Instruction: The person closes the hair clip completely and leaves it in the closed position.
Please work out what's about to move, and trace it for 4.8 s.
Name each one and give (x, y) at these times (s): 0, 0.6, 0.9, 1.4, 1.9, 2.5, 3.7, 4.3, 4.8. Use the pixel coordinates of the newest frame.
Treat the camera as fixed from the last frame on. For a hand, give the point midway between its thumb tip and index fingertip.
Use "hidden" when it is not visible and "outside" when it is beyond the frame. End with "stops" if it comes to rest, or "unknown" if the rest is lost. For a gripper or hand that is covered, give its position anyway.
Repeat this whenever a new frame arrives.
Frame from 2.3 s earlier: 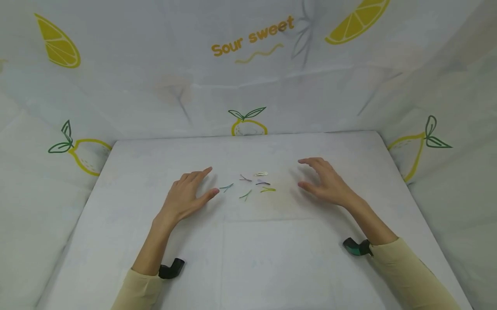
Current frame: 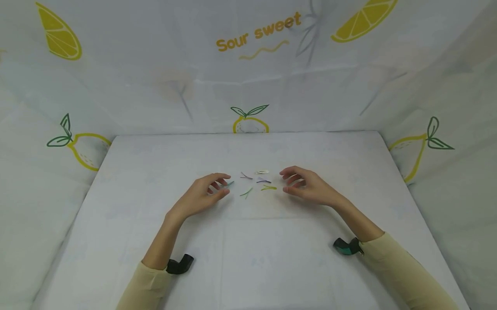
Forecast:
left hand: (235, 186) (240, 188) (243, 190) (251, 193) (255, 195) (260, 194) (267, 187) stops

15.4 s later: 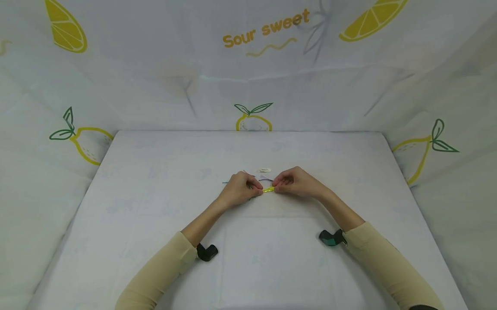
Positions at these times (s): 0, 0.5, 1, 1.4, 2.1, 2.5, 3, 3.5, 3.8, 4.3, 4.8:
left hand: (268, 192) (268, 192) (268, 191) (268, 191) (265, 184) (265, 180) stops
right hand: (281, 189) (281, 189) (281, 188) (281, 187) (281, 181) stops

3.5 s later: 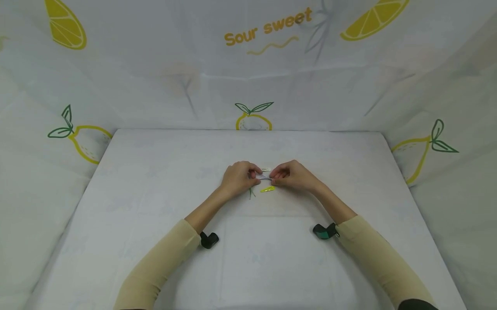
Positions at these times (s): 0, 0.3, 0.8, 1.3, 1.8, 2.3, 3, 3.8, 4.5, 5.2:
right hand: (277, 181) (278, 181) (277, 181) (278, 179) (278, 173) (279, 170) (279, 175) stops

